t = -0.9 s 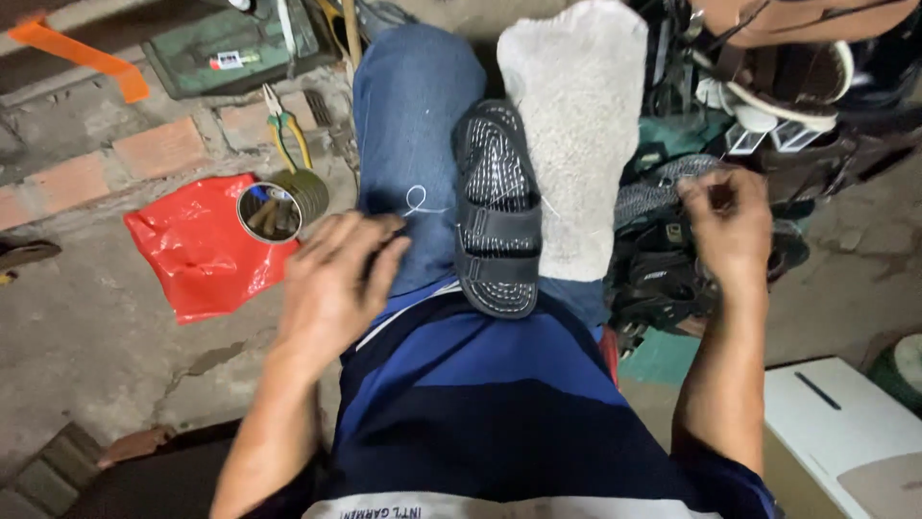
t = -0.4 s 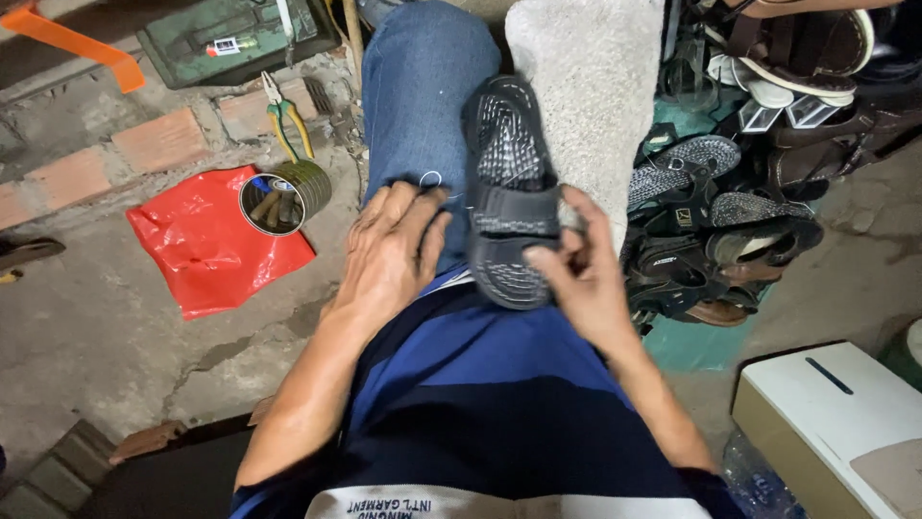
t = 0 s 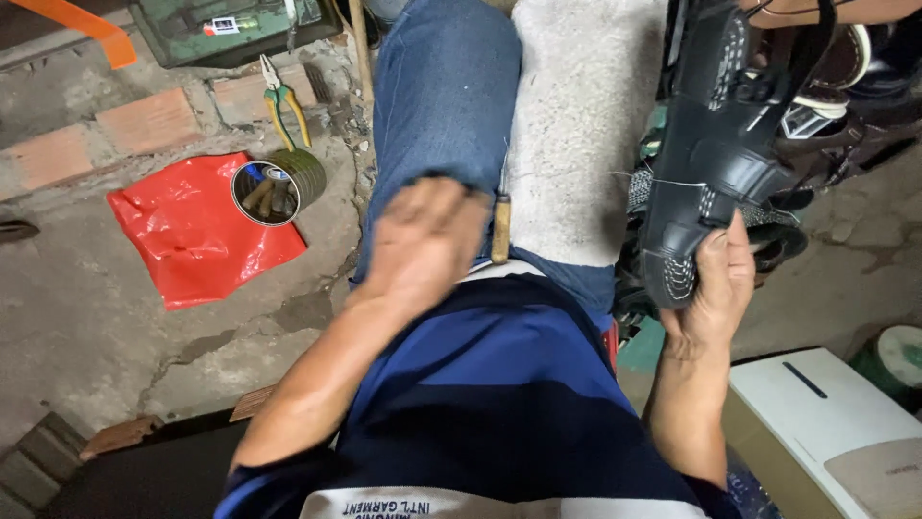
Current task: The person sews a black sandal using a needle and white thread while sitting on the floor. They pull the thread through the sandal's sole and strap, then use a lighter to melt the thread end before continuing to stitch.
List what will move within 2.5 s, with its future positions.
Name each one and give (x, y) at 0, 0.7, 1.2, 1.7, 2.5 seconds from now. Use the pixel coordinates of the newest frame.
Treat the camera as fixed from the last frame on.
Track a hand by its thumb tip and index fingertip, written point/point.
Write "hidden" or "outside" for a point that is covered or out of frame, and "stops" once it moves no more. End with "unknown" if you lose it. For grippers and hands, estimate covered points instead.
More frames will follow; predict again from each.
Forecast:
black sandal with white stitching: (702, 159) (651, 158) (639, 178) (684, 158) (630, 166)
wooden-handled stitching awl: (501, 219) (485, 222) (584, 229) (625, 208) hidden
left hand: (472, 217)/(478, 209) (485, 240)/(489, 200) (553, 247)/(569, 225) (596, 221)/(640, 181) (555, 199)/(582, 184)
right hand: (712, 237)/(704, 192) (647, 224)/(665, 188) (661, 226)/(654, 209) (671, 213)/(665, 184) (625, 227)/(638, 186)

